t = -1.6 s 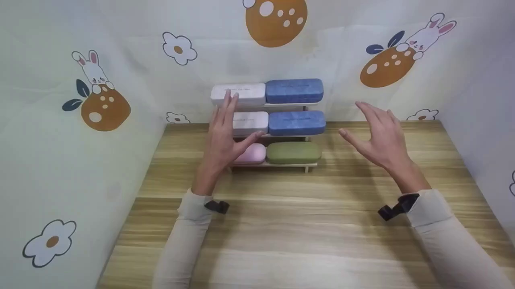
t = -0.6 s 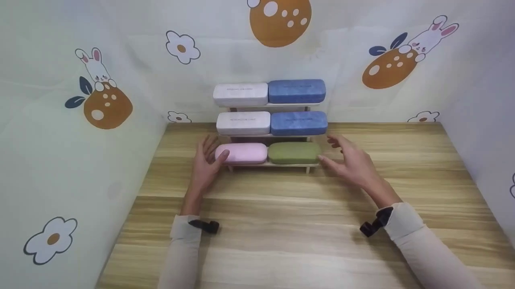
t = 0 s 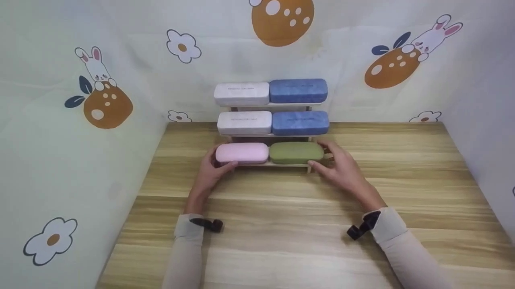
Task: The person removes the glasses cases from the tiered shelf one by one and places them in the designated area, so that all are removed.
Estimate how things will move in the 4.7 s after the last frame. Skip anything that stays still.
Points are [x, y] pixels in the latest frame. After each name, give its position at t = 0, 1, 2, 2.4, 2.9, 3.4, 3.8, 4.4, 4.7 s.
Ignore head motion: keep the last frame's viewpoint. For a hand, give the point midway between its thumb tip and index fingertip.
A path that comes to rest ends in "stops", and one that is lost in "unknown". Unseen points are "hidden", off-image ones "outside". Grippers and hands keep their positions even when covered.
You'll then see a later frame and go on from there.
olive green glasses case: [296, 152] [296, 152] [304, 150] [312, 149] [323, 150] [333, 150] [339, 150] [348, 145] [349, 140]
right hand: [309, 154] [308, 153] [317, 153] [326, 153] [336, 153] [346, 154] [352, 153] [359, 148] [360, 144]

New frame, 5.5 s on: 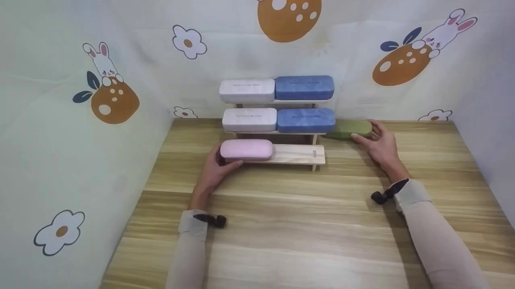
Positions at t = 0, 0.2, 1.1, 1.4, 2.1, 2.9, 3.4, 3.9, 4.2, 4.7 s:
right hand: [356, 130] [356, 129] [363, 126] [365, 127] [360, 133] [327, 146] [312, 151] [296, 152] [283, 152] [270, 152]

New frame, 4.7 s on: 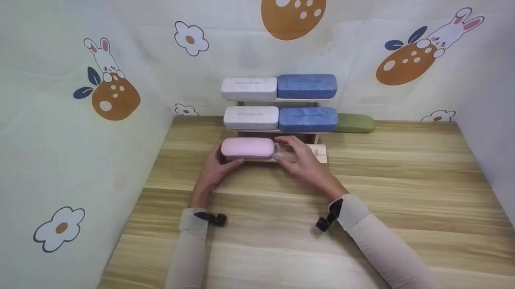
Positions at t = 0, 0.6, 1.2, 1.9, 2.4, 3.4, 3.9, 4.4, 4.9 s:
pink glasses case: [248, 148] [248, 147] [248, 148] [254, 148] [267, 150] [292, 156] [308, 156] [321, 153] [332, 150]
right hand: [272, 150] [260, 149] [256, 149] [263, 150] [276, 153] [301, 159] [318, 158] [332, 157] [343, 154]

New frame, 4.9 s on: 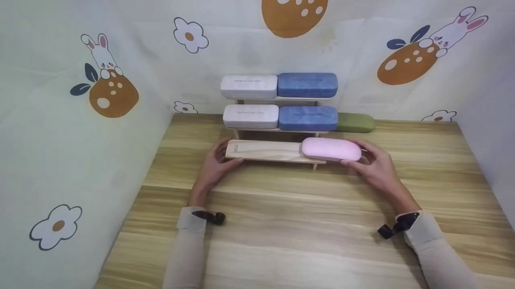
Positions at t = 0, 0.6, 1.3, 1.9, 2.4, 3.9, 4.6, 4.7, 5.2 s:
pink glasses case: [332, 149] [348, 149] [367, 138] [389, 126] [404, 124] stops
right hand: [343, 153] [360, 153] [380, 143] [404, 129] [418, 127] [417, 125] [422, 122] [422, 119] [403, 114]

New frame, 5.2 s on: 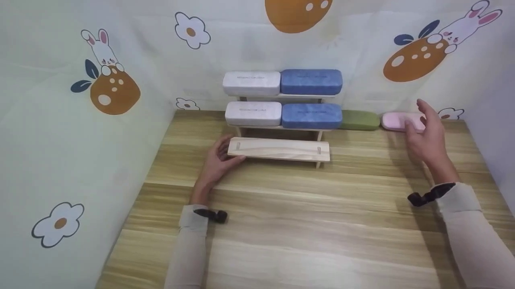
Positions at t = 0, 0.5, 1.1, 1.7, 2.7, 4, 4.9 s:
blue glasses case: [312, 116] [312, 116] [312, 116] [312, 116] [312, 116] [324, 123] [349, 129]
right hand: [409, 112] [387, 113] [358, 115] [334, 119] [327, 116] [340, 124] [367, 133]

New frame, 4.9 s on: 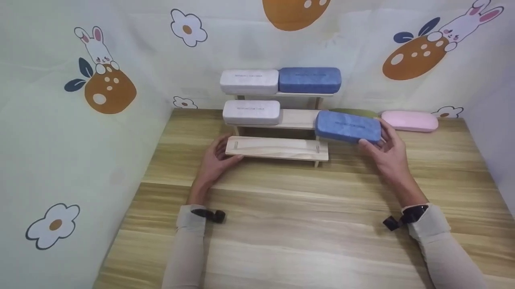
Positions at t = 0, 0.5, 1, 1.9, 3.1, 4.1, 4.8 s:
blue glasses case: [348, 128] [362, 122] [366, 126] [358, 135] stops
right hand: [366, 132] [379, 128] [381, 130] [373, 136] [371, 135] [372, 132] [353, 126]

